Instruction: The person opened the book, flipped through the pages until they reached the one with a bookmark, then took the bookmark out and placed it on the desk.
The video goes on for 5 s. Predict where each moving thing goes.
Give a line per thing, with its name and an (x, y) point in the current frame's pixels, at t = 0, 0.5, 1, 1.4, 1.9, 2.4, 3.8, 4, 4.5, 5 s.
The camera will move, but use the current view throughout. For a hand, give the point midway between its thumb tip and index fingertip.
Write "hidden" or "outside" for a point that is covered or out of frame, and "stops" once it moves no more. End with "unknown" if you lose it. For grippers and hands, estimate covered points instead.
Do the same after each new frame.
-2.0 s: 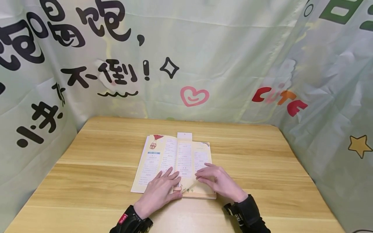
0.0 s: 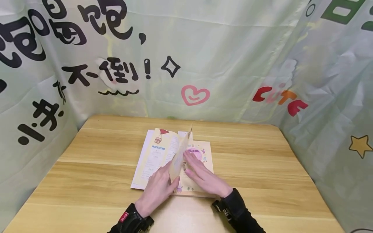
left hand: (181, 168) (170, 157) (160, 156) (163, 164) (174, 182) (180, 185) (186, 189) stops
right hand: (189, 162) (179, 165) (176, 172) (178, 177) (185, 184) (193, 187) (200, 192) stops

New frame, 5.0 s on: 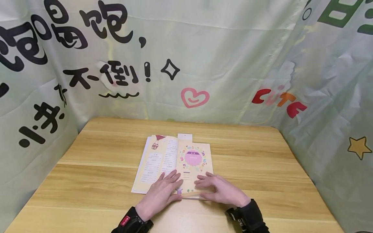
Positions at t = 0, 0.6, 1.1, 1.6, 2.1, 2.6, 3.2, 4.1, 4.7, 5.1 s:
left hand: (186, 190) (186, 189) (186, 189) (185, 184) (186, 179) (182, 168) (165, 158) (165, 167) (169, 169) (169, 170)
right hand: (201, 193) (201, 185) (203, 178) (202, 167) (196, 162) (188, 165) (177, 172) unknown

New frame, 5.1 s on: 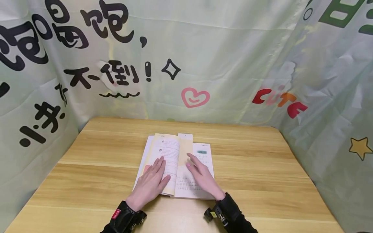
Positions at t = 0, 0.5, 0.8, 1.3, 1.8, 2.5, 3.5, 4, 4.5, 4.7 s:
right hand: (190, 158) (192, 155) (192, 152) (195, 150) (197, 150) (198, 149) (194, 151) (190, 151) (194, 151) (197, 151)

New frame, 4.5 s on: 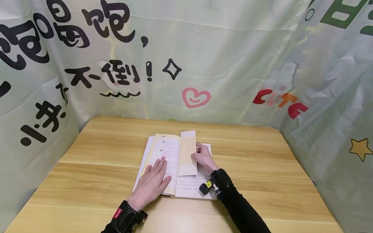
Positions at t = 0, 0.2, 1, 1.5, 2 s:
beige and white paper bookmark: (188, 153) (191, 153) (204, 153) (218, 154) (224, 156)
right hand: (195, 151) (198, 151) (212, 152) (227, 153) (232, 154)

